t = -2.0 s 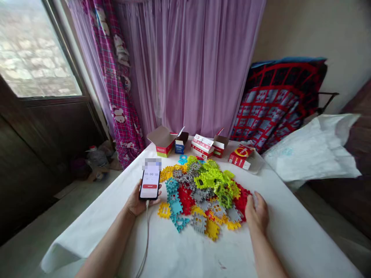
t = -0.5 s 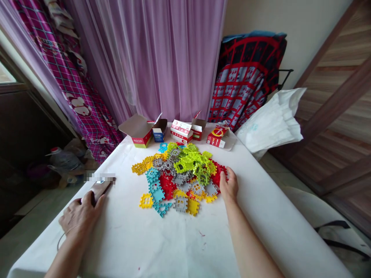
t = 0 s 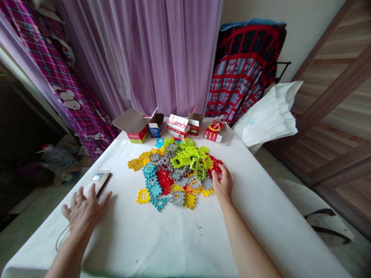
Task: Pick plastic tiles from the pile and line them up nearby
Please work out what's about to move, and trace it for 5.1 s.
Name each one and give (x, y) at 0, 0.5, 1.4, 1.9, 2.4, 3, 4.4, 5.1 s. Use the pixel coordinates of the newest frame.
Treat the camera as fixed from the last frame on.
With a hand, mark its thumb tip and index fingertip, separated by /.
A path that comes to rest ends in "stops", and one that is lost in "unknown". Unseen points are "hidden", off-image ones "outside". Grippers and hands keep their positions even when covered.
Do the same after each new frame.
smartphone with cable: (96, 185) (96, 185) (68, 190) (72, 189) (96, 186) stops
pile of colorful plastic tiles: (177, 170) (176, 165) (177, 166) (177, 166) (177, 166) (182, 159) (171, 157) (172, 156)
left hand: (110, 189)/(94, 186) (174, 197)/(164, 174) (66, 186)/(79, 189) (79, 186)/(81, 188) (125, 188)/(115, 178) (182, 162)/(182, 152) (148, 162)/(139, 155) (161, 169)/(160, 162)
right hand: (214, 170)/(216, 164) (193, 183)/(199, 171) (201, 175)/(204, 168) (202, 175)/(204, 168) (206, 174)/(203, 168) (195, 160)/(196, 149) (213, 171)/(219, 163) (207, 167)/(205, 163)

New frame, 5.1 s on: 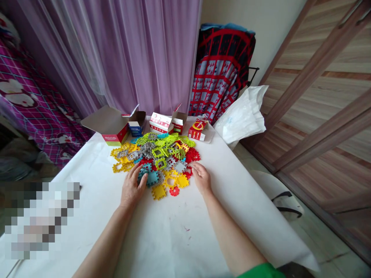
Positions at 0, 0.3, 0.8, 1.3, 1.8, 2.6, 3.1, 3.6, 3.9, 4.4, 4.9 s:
solid gray tile: (180, 167) (181, 167) (181, 167) (203, 167) (202, 166) (208, 154) stops
red lattice tile: hidden hidden hidden hidden hidden (195, 158) (195, 158) (195, 159) (197, 164) (196, 166) (200, 166)
left hand: (145, 174)/(143, 166) (146, 174)/(143, 168) (144, 173)/(142, 168) (144, 174)/(141, 168) (137, 172)/(135, 168) (140, 172)/(137, 168) stops
right hand: (193, 167)/(190, 163) (178, 174)/(180, 165) (180, 172)/(180, 165) (213, 166)/(212, 166) (203, 170)/(205, 163) (206, 157)/(211, 154) (195, 161)/(197, 155) (194, 162)/(196, 156) (195, 166)/(199, 163) (198, 170)/(198, 165) (202, 171)/(202, 164)

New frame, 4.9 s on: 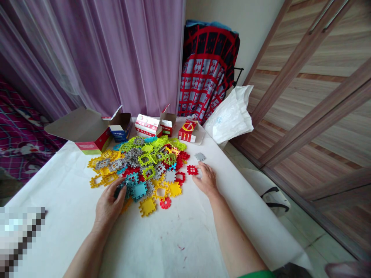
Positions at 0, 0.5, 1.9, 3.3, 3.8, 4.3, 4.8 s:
red frame tile: (180, 178) (180, 178) (180, 179) (192, 183) (200, 170) stops
right hand: (195, 176)/(195, 168) (194, 175)/(199, 170) (182, 186)/(179, 178) (195, 188)/(187, 180) (199, 176)/(201, 165) (197, 172)/(202, 160) (197, 172)/(202, 161)

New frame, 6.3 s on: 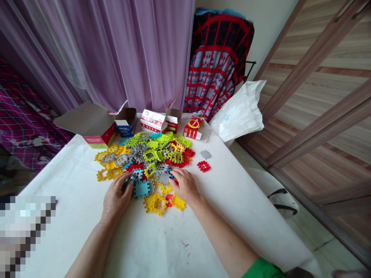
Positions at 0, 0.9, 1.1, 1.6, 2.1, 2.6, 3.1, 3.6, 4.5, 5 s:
lime green frame tile: (177, 158) (179, 161) (202, 160) (215, 165) (214, 164) (214, 161) (215, 164) (228, 159) (223, 148) (219, 143)
right hand: (170, 179)/(168, 173) (180, 167)/(178, 165) (200, 163)/(198, 162) (214, 170)/(215, 165) (216, 168)/(214, 163) (200, 169)/(205, 165) (211, 165)/(215, 162) (226, 162)/(229, 160) (223, 151)/(224, 149) (220, 147)/(221, 146)

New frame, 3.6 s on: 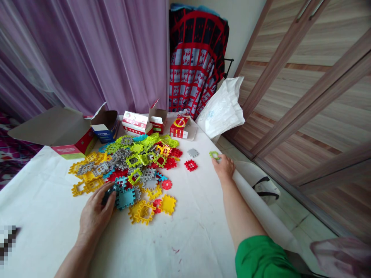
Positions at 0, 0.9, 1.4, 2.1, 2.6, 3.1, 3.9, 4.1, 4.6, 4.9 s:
solid gray tile: (193, 153) (193, 153) (193, 153) (193, 152) (187, 147) stops
red lattice tile: (191, 166) (191, 166) (191, 166) (191, 166) (191, 166) (191, 166) (198, 158) (199, 150) (198, 145) (197, 145)
red frame tile: (191, 164) (191, 164) (191, 164) (191, 164) (191, 164) (191, 164) (198, 157) (199, 148) (198, 143) (197, 144)
lime green frame tile: (215, 156) (210, 145) (206, 141) stops
right hand: (214, 159)/(217, 157) (210, 148)/(211, 146) (207, 144)/(208, 143) (192, 156)/(194, 150) (186, 150)/(189, 144) (190, 149)/(190, 149) (196, 162)/(201, 153) (197, 152)/(203, 146) (196, 146)/(201, 142) (190, 139)/(190, 142)

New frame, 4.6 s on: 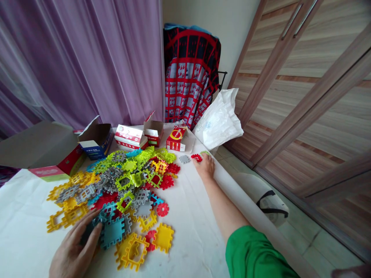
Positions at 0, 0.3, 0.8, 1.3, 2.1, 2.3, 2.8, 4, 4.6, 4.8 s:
red window tile: hidden hidden hidden hidden (167, 181) (167, 181) (167, 181) (184, 183) (187, 186) (187, 186)
right hand: (195, 159)/(200, 155) (188, 152)/(189, 155) (193, 136)/(190, 134) (185, 136)/(183, 132) (178, 181)/(173, 178) (176, 182)/(171, 178) (171, 184)/(169, 177) (187, 191)/(185, 180) (186, 185)/(191, 182) (195, 186)/(189, 180)

